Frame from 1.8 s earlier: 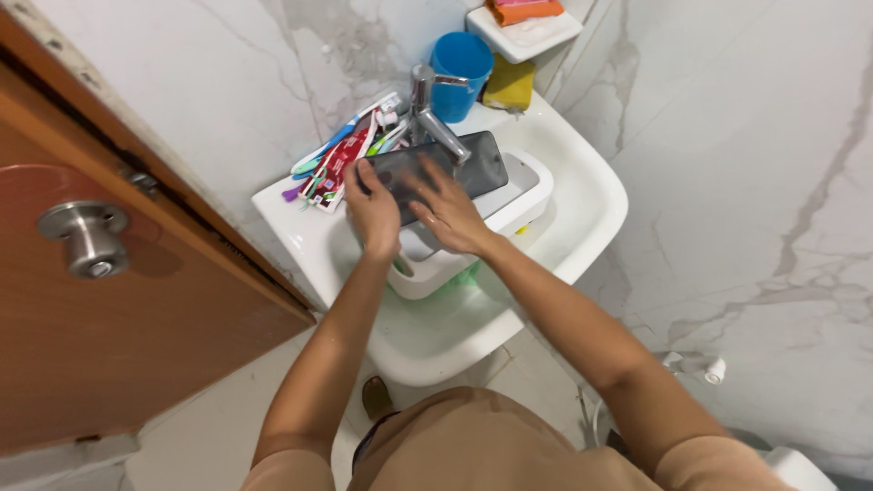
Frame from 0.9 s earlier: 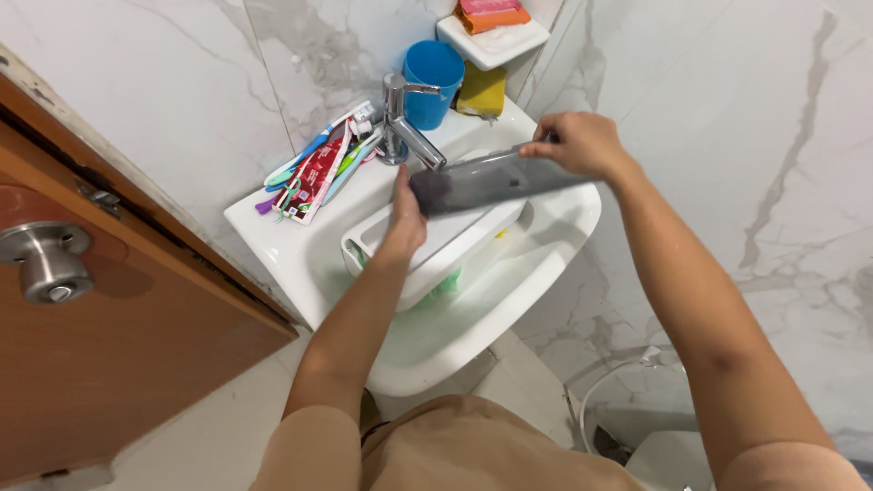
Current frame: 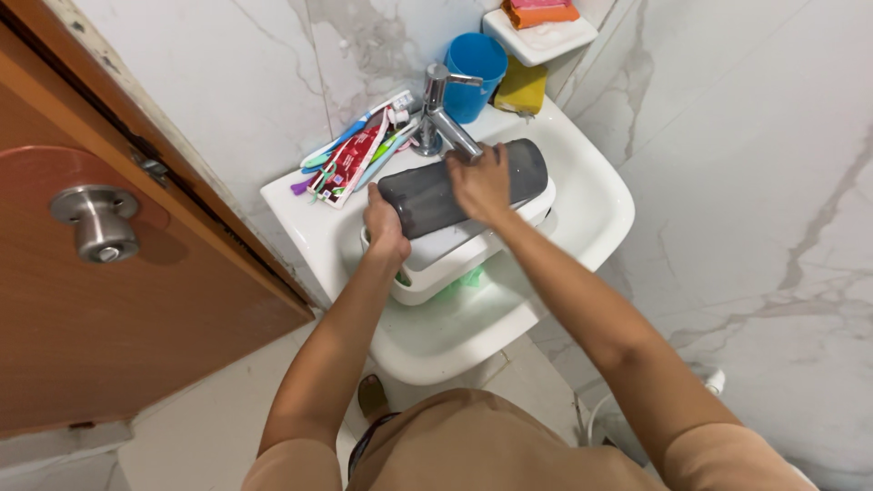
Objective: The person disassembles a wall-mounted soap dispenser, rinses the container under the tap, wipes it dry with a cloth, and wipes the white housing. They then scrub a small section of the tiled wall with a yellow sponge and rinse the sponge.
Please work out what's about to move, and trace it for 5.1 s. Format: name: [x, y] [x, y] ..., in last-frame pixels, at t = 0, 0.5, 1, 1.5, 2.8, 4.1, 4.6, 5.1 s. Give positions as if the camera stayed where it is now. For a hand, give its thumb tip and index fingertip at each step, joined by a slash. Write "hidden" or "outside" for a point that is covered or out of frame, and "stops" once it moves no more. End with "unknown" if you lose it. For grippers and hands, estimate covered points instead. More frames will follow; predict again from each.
long translucent gray dispenser cover: [461, 188] [509, 182] [520, 170] [472, 180] [396, 196] [598, 245] [627, 220] [647, 207]
white plastic dispenser housing: [461, 239] [461, 239] [461, 239] [461, 239] [461, 239] [479, 241] [524, 226] [569, 149]
chrome tap lever: [454, 78] [454, 78] [454, 78] [454, 78] [457, 82] [452, 103] stops
left hand: [370, 185]/[394, 187] [412, 179]/[429, 178] [439, 164]/[453, 164] [398, 178]/[409, 176] [359, 174]/[363, 151] [452, 233]/[441, 216] [497, 252]/[505, 223] [503, 233]/[475, 191]
right hand: [445, 163]/[442, 153] [529, 143]/[543, 152] [528, 215]/[547, 191] [486, 219]/[465, 204] [459, 109]/[479, 72] [647, 223]/[606, 222] [697, 232]/[646, 205] [717, 216]/[660, 182]

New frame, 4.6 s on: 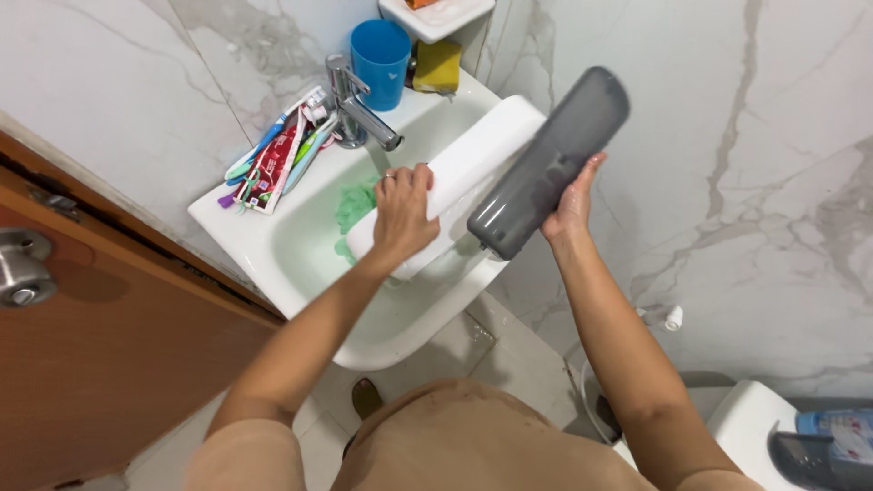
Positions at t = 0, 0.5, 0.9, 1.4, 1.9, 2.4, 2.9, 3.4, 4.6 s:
long translucent gray dispenser cover: [550, 162] [564, 145] [511, 160] [450, 156] [382, 143] [363, 169] [372, 163] [484, 158] [446, 175]
white plastic dispenser housing: [450, 184] [465, 97] [353, 98] [340, 144] [328, 164] [323, 165] [325, 161] [351, 165] [345, 166]
left hand: [429, 213]/[427, 182] [423, 190]/[379, 150] [364, 192]/[307, 173] [331, 196]/[290, 175] [328, 204]/[300, 177] [333, 203]/[301, 182] [334, 202]/[298, 183] stops
right hand: [609, 157]/[567, 146] [624, 139]/[573, 119] [519, 148]/[514, 148] [510, 148]/[457, 133] [408, 143]/[397, 138] [364, 179]/[383, 166] [389, 137]/[424, 106] [470, 123]/[429, 142] [461, 146]/[431, 104]

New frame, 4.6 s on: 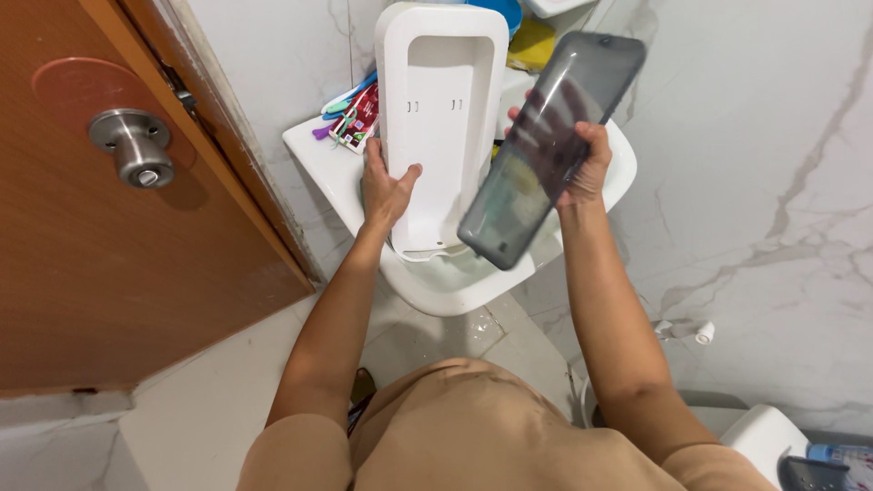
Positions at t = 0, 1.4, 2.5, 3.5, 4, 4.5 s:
long translucent gray dispenser cover: [552, 149] [729, 304] [756, 303] [597, 181] [572, 157] [592, 158]
white plastic dispenser housing: [436, 131] [444, 152] stops
small perforated gray dispenser compartment: [818, 475] [818, 475] outside [664, 263] [618, 243] [625, 246]
left hand: [418, 166]/[388, 144] [701, 300]/[737, 327] [732, 291]/[754, 325] [599, 190]/[596, 179] [580, 165]/[576, 143] [612, 174]/[587, 140]
right hand: [581, 121]/[551, 79] [817, 311]/[766, 271] outside [726, 264]/[632, 211] [673, 248]/[607, 210] [674, 249]/[616, 219]

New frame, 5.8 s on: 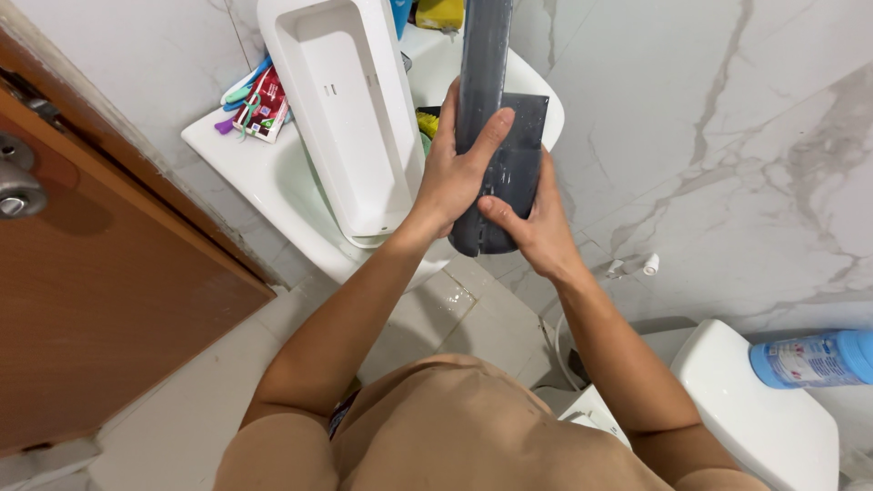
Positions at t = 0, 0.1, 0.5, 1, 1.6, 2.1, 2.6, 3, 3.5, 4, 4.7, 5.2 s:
long translucent gray dispenser cover: [482, 95] [480, 93] [479, 93] [483, 87] [488, 93] [483, 82] [481, 83] [485, 76] [579, 90] [732, 178] [581, 209] [566, 233]
small perforated gray dispenser compartment: [514, 175] [514, 171] [513, 170] [519, 171] [518, 180] [521, 168] [516, 174] [504, 173] [571, 161] [684, 225] [625, 219] [606, 223]
left hand: [505, 118]/[472, 74] [502, 116]/[470, 73] [501, 113]/[460, 66] [507, 111]/[462, 57] [509, 113]/[470, 71] [507, 102]/[467, 51] [488, 125]/[470, 70] [462, 135]/[473, 85] [541, 210]/[514, 174] [627, 270]/[604, 199] [607, 267]/[597, 131] [579, 282]/[580, 168]
right hand: [481, 201]/[519, 136] [479, 201]/[522, 132] [505, 172]/[548, 107] [501, 185]/[540, 121] [503, 189]/[537, 138] [513, 174]/[547, 119] [488, 195]/[547, 126] [525, 202]/[503, 143] [575, 172]/[545, 164] [695, 254]/[663, 218] [604, 282]/[630, 166] [597, 287]/[594, 187]

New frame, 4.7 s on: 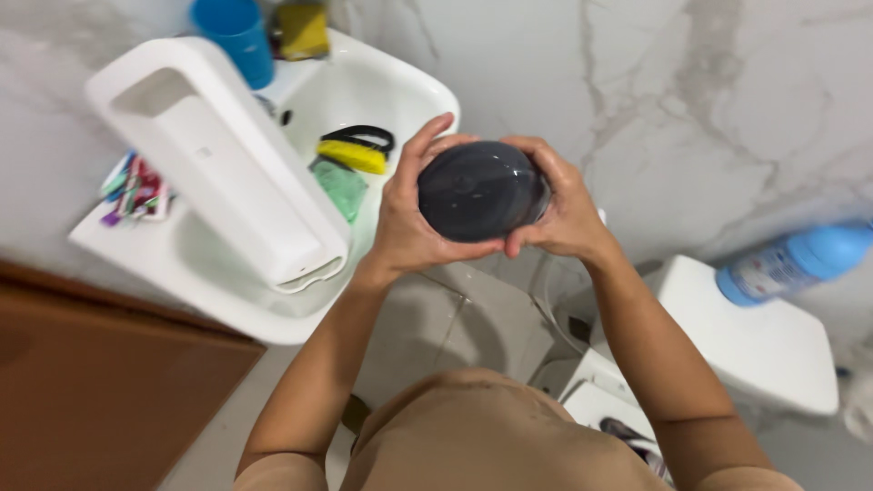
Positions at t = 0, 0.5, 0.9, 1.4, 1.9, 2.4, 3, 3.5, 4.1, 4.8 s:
long translucent gray dispenser cover: [464, 194] [452, 223] [511, 236] [625, 261] [644, 352] [587, 303] [471, 200] [467, 237] [424, 196] [405, 176]
small perforated gray dispenser compartment: [507, 191] [485, 202] [547, 224] [669, 278] [704, 323] [637, 256] [489, 169] [491, 199] [463, 146] [445, 248]
left hand: [503, 243]/[445, 117] [477, 268]/[445, 156] [535, 284]/[514, 175] [629, 328]/[611, 218] [659, 374]/[694, 297] [598, 318]/[609, 225] [487, 236]/[436, 178] [498, 246]/[463, 185] [379, 250]/[387, 200] [416, 273]/[423, 173]
right hand: [508, 257]/[506, 136] [486, 270]/[473, 167] [547, 275]/[536, 189] [725, 280]/[708, 237] [687, 345]/[717, 316] [606, 288]/[636, 241] [477, 205]/[521, 142] [473, 223]/[487, 169] [480, 121]/[426, 127] [456, 290]/[476, 225]

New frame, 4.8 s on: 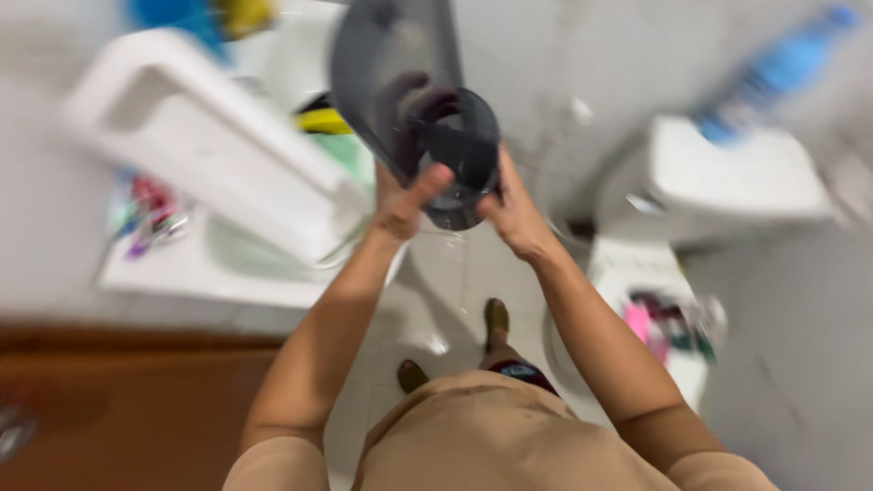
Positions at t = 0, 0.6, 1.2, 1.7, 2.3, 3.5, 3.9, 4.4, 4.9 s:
long translucent gray dispenser cover: [402, 95] [589, 210] [522, 245] [499, 229] [541, 205] [537, 128] [516, 17] [528, 53] [524, 54]
small perforated gray dispenser compartment: [461, 157] [613, 284] [534, 306] [510, 270] [541, 235] [548, 169] [545, 35] [514, 172] [518, 144]
brown cloth: hidden hidden hidden hidden [607, 220] [602, 154] [534, 95] [529, 98] outside
left hand: [450, 174]/[421, 85] [615, 268]/[602, 204] [543, 307]/[532, 268] [518, 275]/[495, 236] [545, 235]/[530, 206] [536, 150]/[546, 148] [516, 69]/[530, 62] [504, 83]/[533, 91] [526, 99]/[526, 43]
right hand: [483, 194]/[476, 138] [576, 332]/[632, 278] [530, 328]/[550, 298] [557, 295]/[553, 296] [574, 228]/[579, 229] [616, 163]/[632, 132] [544, 111]/[575, 52] [577, 33]/[563, 77] [549, 28]/[544, 28]

